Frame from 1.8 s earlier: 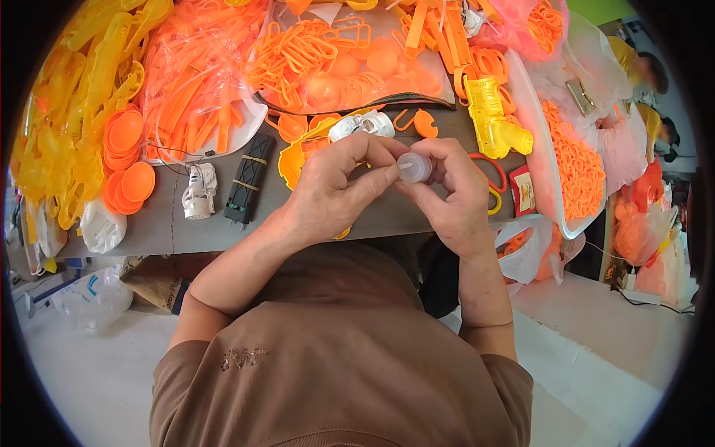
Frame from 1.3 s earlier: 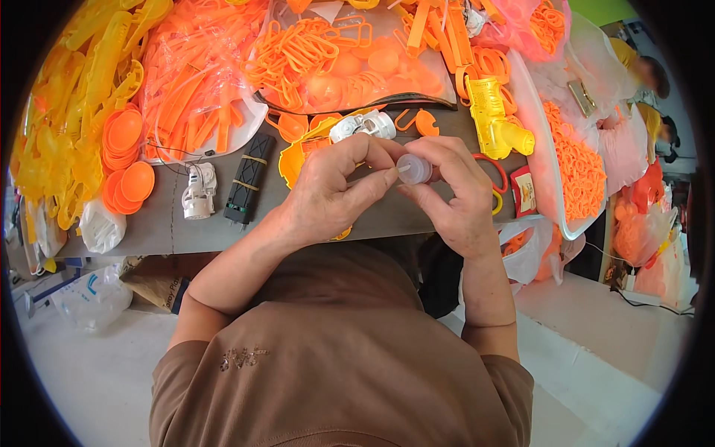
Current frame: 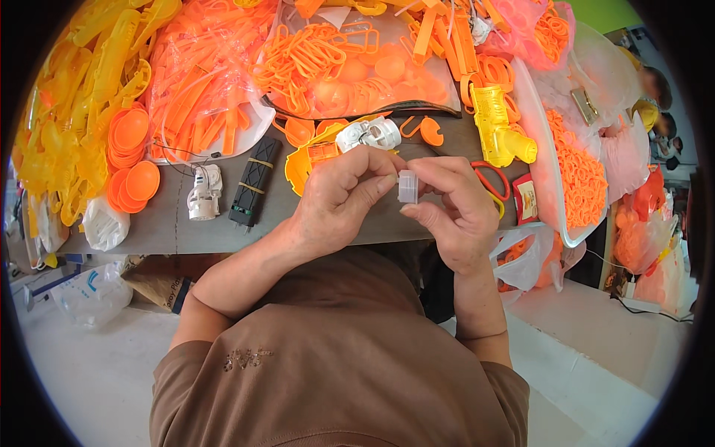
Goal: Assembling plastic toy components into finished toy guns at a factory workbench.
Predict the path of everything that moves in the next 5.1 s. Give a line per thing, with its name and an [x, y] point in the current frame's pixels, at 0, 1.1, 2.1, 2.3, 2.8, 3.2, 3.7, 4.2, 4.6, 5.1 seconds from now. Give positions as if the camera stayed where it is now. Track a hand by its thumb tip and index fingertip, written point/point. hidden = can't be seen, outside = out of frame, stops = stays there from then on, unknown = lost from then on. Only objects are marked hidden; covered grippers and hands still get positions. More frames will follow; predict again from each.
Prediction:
clear plastic cap with tube: [408, 187] [415, 195] [407, 176] [403, 172] [401, 177] [401, 171] [395, 170] [393, 168] stops
left hand: [388, 177]/[392, 176] [388, 202]/[400, 157] [388, 188]/[404, 132] [387, 183]/[395, 128] [380, 188]/[393, 138] [392, 176]/[399, 157] [378, 169]/[393, 152] [374, 159]/[386, 143] stops
right hand: [406, 208]/[413, 168] [403, 211]/[431, 161] [455, 207]/[452, 202] [453, 198]/[447, 194] [404, 173]/[402, 184] [413, 165]/[410, 161] [402, 172]/[389, 155] [402, 175]/[385, 154] stops

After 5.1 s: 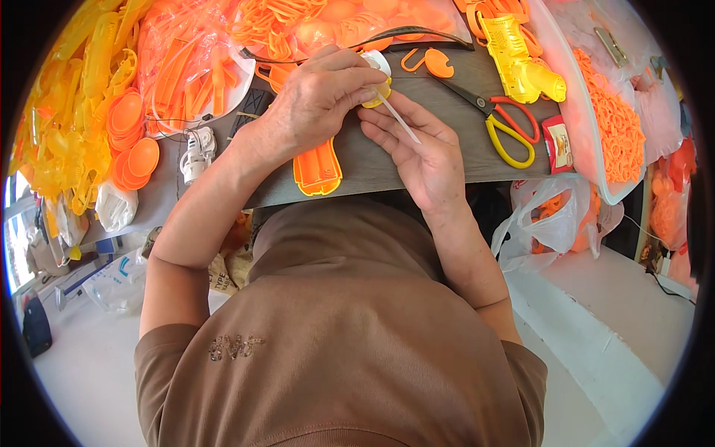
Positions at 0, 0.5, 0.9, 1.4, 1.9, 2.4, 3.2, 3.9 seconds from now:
clear plastic cap with tube: [379, 95] [379, 99] [386, 111] [382, 110] [400, 117] stops
left hand: [368, 92]/[383, 77] [357, 96]/[380, 81] [355, 111]/[384, 91] [342, 159]/[320, 90] [348, 153]/[336, 78] [346, 163]/[323, 90] [347, 165]/[326, 100] [343, 152]/[340, 147]
right hand: [405, 117]/[383, 91] [404, 118]/[382, 92] [421, 122]/[397, 99] [388, 121]/[408, 80] [463, 107]/[459, 89] [578, 98]/[579, 93] [584, 78]/[580, 70] [362, 190]/[353, 170]

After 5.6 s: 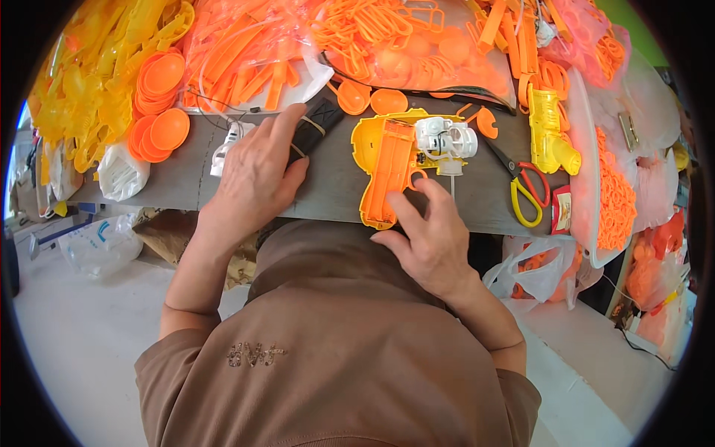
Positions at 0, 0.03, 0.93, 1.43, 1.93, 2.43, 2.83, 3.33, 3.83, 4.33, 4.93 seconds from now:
orange ring trigger: [417, 179] [416, 179] [415, 181] [410, 185] [403, 184] [399, 179] [414, 175] stops
black battery pack with rubber bands: [309, 132] [308, 128] [389, 74] [366, 89] [335, 99] [327, 77] [286, 162] [319, 137] stops
yellow vented toy gun cover half: hidden hidden hidden hidden hidden hidden hidden hidden hidden [67, 75] [415, 195]
left hand: [305, 165]/[299, 108] [304, 163]/[296, 107] [415, 107]/[406, 72] [394, 130]/[395, 90] [378, 128]/[371, 99] [364, 107]/[346, 61] [294, 178]/[286, 132] [291, 154]/[283, 121] [134, 73]/[121, 68] [52, 90]/[62, 79] [316, 231]/[314, 163]
right hand: [392, 230]/[404, 196] [385, 235]/[396, 196] [383, 234]/[385, 201] [376, 234]/[381, 200] [375, 223]/[379, 198] [368, 225]/[373, 195] [381, 229]/[405, 188] [453, 180]/[461, 163] [463, 167]/[462, 154] [455, 174]/[455, 163] [457, 240]/[454, 198]

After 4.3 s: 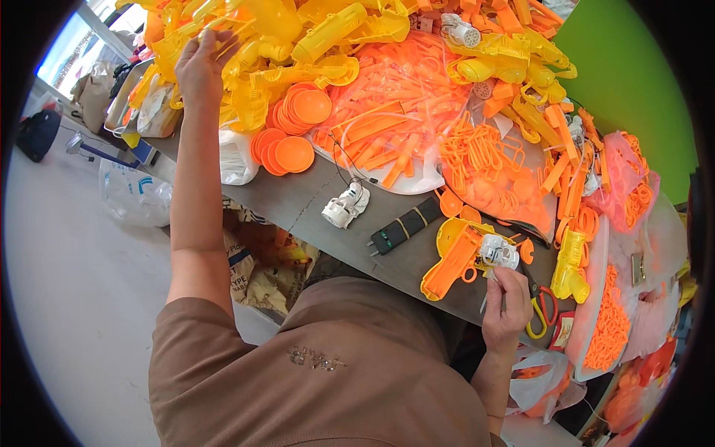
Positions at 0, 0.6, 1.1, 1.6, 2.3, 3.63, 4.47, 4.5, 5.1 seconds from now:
clear plastic cap with tube: [492, 275] [492, 275] [492, 275] [492, 275] [492, 275] [478, 297] hidden hidden hidden
yellow toy gun half with white motor and orange insert: [465, 250] [465, 250] [465, 250] [465, 250] [465, 250] [445, 282] [474, 277] [474, 278] [472, 297]
yellow vented toy gun cover half: [229, 34] [467, 287] [477, 249] [485, 247] hidden [476, 254] [458, 303] [457, 304] [453, 318]
left hand: [210, 33]/[222, 33] [401, 287]/[414, 240] [452, 274]/[475, 223] [462, 265]/[483, 221] unknown
right hand: [496, 280]/[499, 272] [485, 324]/[490, 297] [531, 292]/[518, 274] [519, 290]/[511, 279] [513, 285]/[507, 275] [488, 277]/[504, 259] [469, 333]/[518, 286] [468, 333]/[517, 286] [446, 346]/[506, 291]

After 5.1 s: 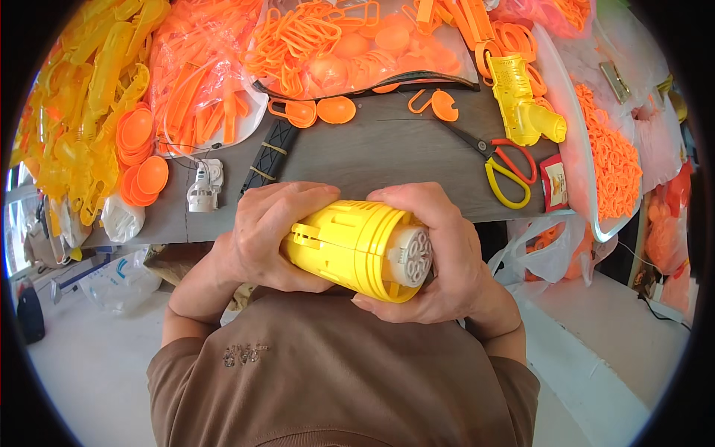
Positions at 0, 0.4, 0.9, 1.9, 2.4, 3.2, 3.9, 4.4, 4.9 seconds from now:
yellow toy gun half with white motor and orange insert: [355, 219] [372, 197] [386, 184] [390, 203] [379, 208] [394, 252] [383, 285] [379, 217] [346, 138]
yellow vented toy gun cover half: [341, 259] [363, 240] [374, 226] [363, 246] [344, 251] [375, 292] [364, 315] [372, 260] [336, 187]
left hand: [338, 255]/[335, 194] [349, 262]/[324, 178] [347, 234]/[332, 181] [286, 200]/[328, 158] [236, 150]/[328, 143] [361, 288]/[387, 221] [355, 316]/[385, 266] [360, 272]/[382, 194] [369, 233]/[377, 116]
right hand: [359, 295]/[385, 193] [388, 286]/[433, 180] [392, 278]/[459, 174] [372, 293]/[458, 200] [356, 291]/[451, 231] [427, 334]/[422, 250] [409, 291]/[388, 292] [376, 332]/[403, 192] [345, 222]/[340, 108]

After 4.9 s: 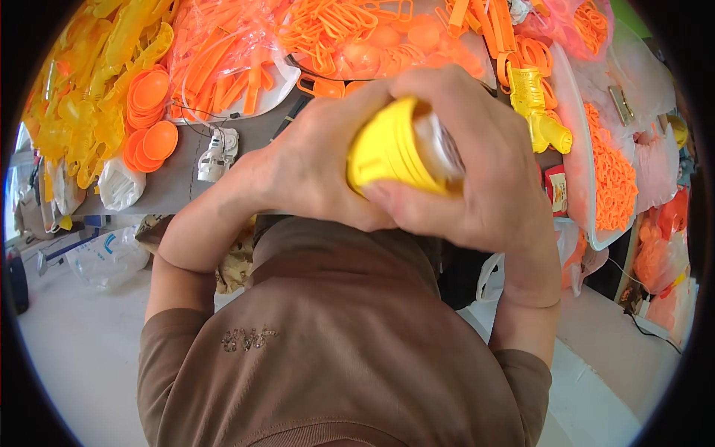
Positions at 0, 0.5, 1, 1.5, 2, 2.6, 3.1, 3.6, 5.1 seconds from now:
clear plastic cap with tube: hidden [282, 41] [325, 79] [307, 84] [270, 72] [264, 74] [255, 82] [276, 65] [249, 182]
yellow toy gun half with white motor and orange insert: [393, 117] [320, 128] [337, 165] [341, 165] [333, 138] [328, 137] [337, 145] [359, 142] [281, 160]
orange ring trigger: hidden [315, 98] [344, 138] [331, 141] [311, 121] [307, 121] [309, 132] [336, 124] hidden
yellow vented toy gun cover half: [378, 162] [246, 101] [275, 124] [260, 129] [238, 127] [236, 130] [233, 138] [246, 130] [240, 200]
left hand: [401, 212]/[420, 102] [229, 120]/[278, 48] [268, 151]/[303, 74] [258, 160]/[287, 73] [232, 159]/[263, 73] [235, 163]/[259, 79] [221, 173]/[262, 83] [236, 160]/[291, 63] [225, 175]/[267, 118]
right hand: [383, 197]/[398, 87] [436, 199]/[404, 117] [357, 137]/[356, 130] [393, 143]/[380, 126] [366, 195]/[414, 150] [392, 155]/[388, 114] [402, 190]/[368, 137] [442, 192]/[407, 124] [360, 306]/[389, 198]

